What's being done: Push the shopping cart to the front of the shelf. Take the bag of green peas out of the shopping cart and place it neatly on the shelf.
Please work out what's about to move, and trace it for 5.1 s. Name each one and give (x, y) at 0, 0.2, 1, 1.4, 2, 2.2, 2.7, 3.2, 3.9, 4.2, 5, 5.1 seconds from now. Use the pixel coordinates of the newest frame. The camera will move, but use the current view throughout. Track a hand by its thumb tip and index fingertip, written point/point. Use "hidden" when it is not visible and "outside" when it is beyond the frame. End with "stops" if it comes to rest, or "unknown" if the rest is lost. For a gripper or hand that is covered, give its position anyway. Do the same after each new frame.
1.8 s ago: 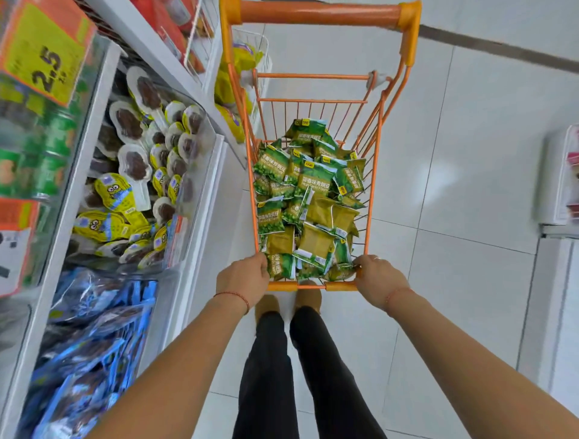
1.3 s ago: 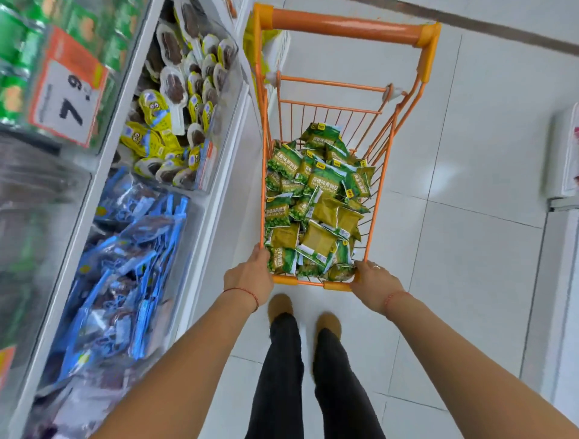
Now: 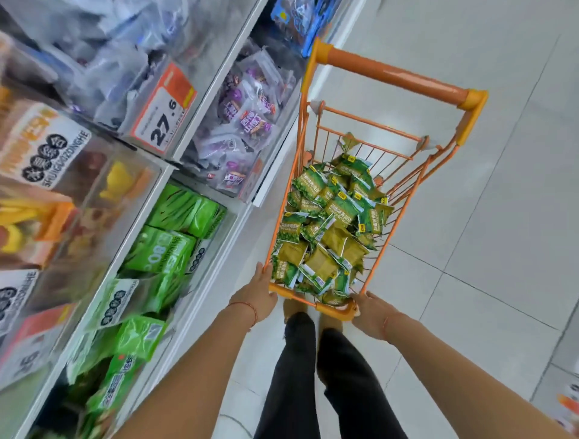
small orange shopping cart: (348, 195) (336, 227) (255, 349) (221, 400) outside outside outside outside outside stops
left hand: (273, 291)/(269, 260) (266, 318)/(256, 286) (183, 421)/(184, 381) outside/(147, 413) outside/(111, 438) outside outside outside outside outside outside outside
right hand: (349, 310)/(345, 289) (336, 346)/(333, 320) outside (246, 409)/(251, 389) (209, 387)/(201, 373) (193, 400)/(191, 379) (188, 425)/(180, 407) outside outside outside outside outside

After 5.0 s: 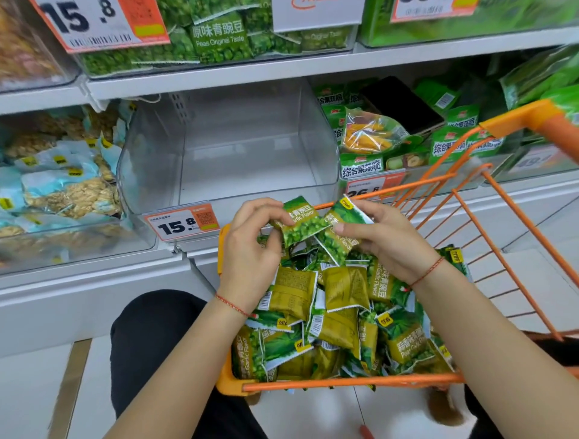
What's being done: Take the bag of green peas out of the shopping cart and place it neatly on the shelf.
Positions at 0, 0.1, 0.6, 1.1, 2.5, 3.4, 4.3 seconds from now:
bunch of green pea packets: (321, 226) (323, 225) (328, 224) (341, 210) (365, 211) (346, 195) (346, 194)
left hand: (273, 231)/(292, 223) (272, 234)/(294, 233) (307, 225)/(310, 212) (336, 212)/(317, 185) (318, 207)/(322, 211) (332, 189)/(340, 190) (336, 193)/(339, 188)
right hand: (331, 230)/(329, 205) (336, 224)/(331, 210) (342, 233)/(330, 199) (365, 189)/(340, 192) (375, 182)/(376, 185) (366, 194)/(352, 188) (351, 207)/(365, 197)

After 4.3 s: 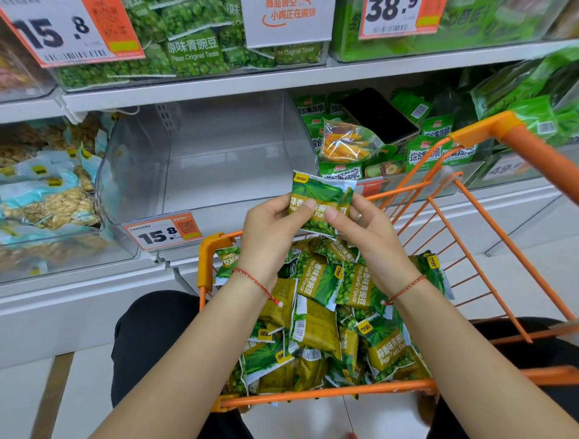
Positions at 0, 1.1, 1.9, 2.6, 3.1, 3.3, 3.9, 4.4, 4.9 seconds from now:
bunch of green pea packets: (320, 203) (180, 161) (167, 155) (169, 161) stops
bunch of green pea packets: hidden hidden hidden hidden (315, 277) (295, 267) (291, 254) (303, 243) (326, 218)
left hand: (312, 202)/(316, 196) (179, 196)/(156, 226) (181, 199)/(157, 227) (190, 201)/(193, 194) (270, 314)/(302, 270) (257, 257)/(270, 238) (272, 253)/(274, 229) (292, 245)/(290, 228) (318, 214)/(323, 200)
right hand: (326, 215)/(338, 205) (175, 168)/(178, 151) (171, 159)/(177, 162) (245, 188)/(234, 190) (310, 282)/(305, 235) (306, 294)/(307, 244) (306, 273)/(308, 243) (315, 239)/(312, 251) (355, 199)/(331, 210)

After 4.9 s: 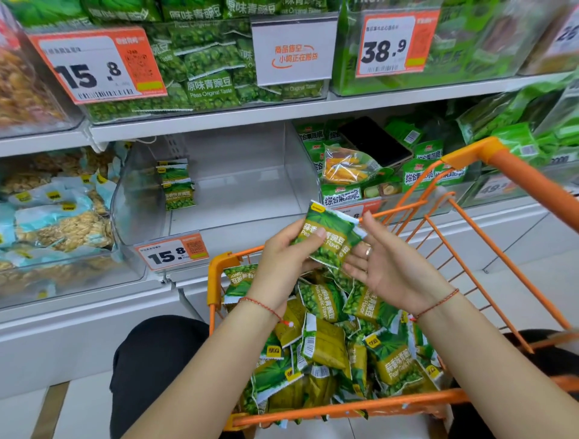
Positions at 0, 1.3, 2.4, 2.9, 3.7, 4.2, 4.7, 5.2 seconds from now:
bunch of green pea packets: (331, 235) (393, 230) (353, 241) (351, 238) (309, 223) (195, 195) (167, 200) (174, 195)
single green pea packet: (329, 233) (442, 129) hidden hidden hidden hidden hidden hidden
left hand: (323, 232)/(327, 219) (369, 295)/(360, 275) (339, 238)/(339, 231) (344, 234)/(352, 237) (307, 221)/(310, 216) (183, 221)/(176, 209) (188, 228)/(180, 235) (187, 227)/(181, 233)
right hand: (358, 217)/(336, 228) (395, 223)/(391, 220) (368, 249)/(366, 240) (367, 245)/(368, 226) (310, 233)/(323, 223) (189, 203)/(191, 194) (168, 208)/(165, 199) (168, 201)/(182, 200)

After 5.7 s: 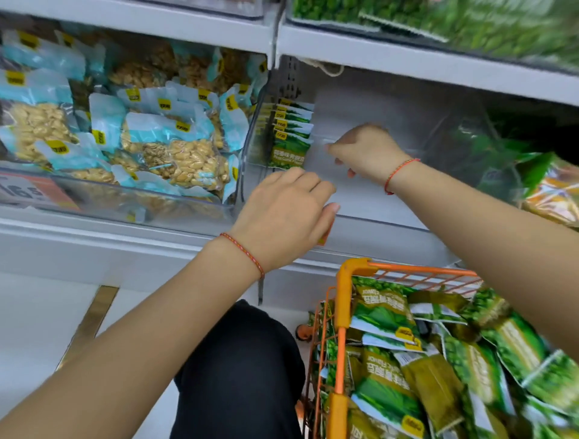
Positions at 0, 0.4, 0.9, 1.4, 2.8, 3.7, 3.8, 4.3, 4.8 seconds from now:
bunch of green pea packets: hidden (536, 328) (563, 327) (561, 328) outside outside outside outside (498, 195)
left hand: (334, 202)/(323, 196) (441, 247)/(438, 242) (556, 338)/(528, 319) (552, 350)/(505, 316) outside outside outside outside (424, 211)/(402, 187)
right hand: (324, 143)/(337, 163) (472, 220)/(464, 233) outside (561, 315)/(560, 333) outside outside outside outside (478, 207)/(478, 184)

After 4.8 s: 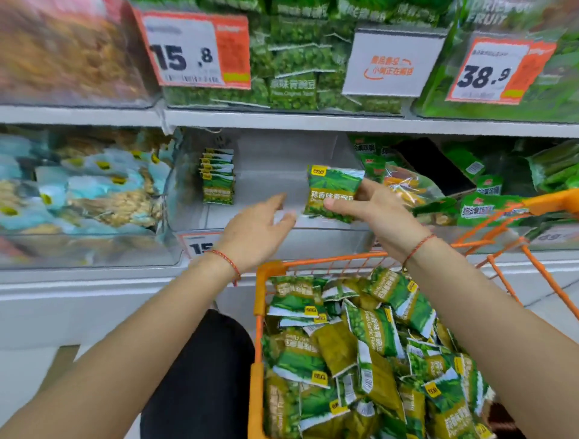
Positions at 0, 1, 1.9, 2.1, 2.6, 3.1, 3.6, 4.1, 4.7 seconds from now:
bunch of green pea packets: (332, 193) (214, 196) (214, 202) stops
bunch of green pea packets: hidden hidden hidden hidden (413, 301) (426, 312) (444, 283) (425, 262) (423, 254)
left hand: (296, 212)/(288, 199) (221, 226)/(204, 227) (222, 228)/(206, 228) (235, 219)/(228, 216) (378, 273)/(405, 266) (408, 313)/(418, 286) (440, 283)/(441, 265) (426, 246)/(402, 243) (419, 214)/(400, 236)
right hand: (323, 203)/(326, 189) (210, 205)/(221, 202) (234, 178)/(249, 190) (290, 188)/(286, 198) (481, 292)/(489, 294) (503, 327)/(500, 329) (471, 273)/(468, 269) (438, 263)/(457, 264) (438, 253)/(438, 253)

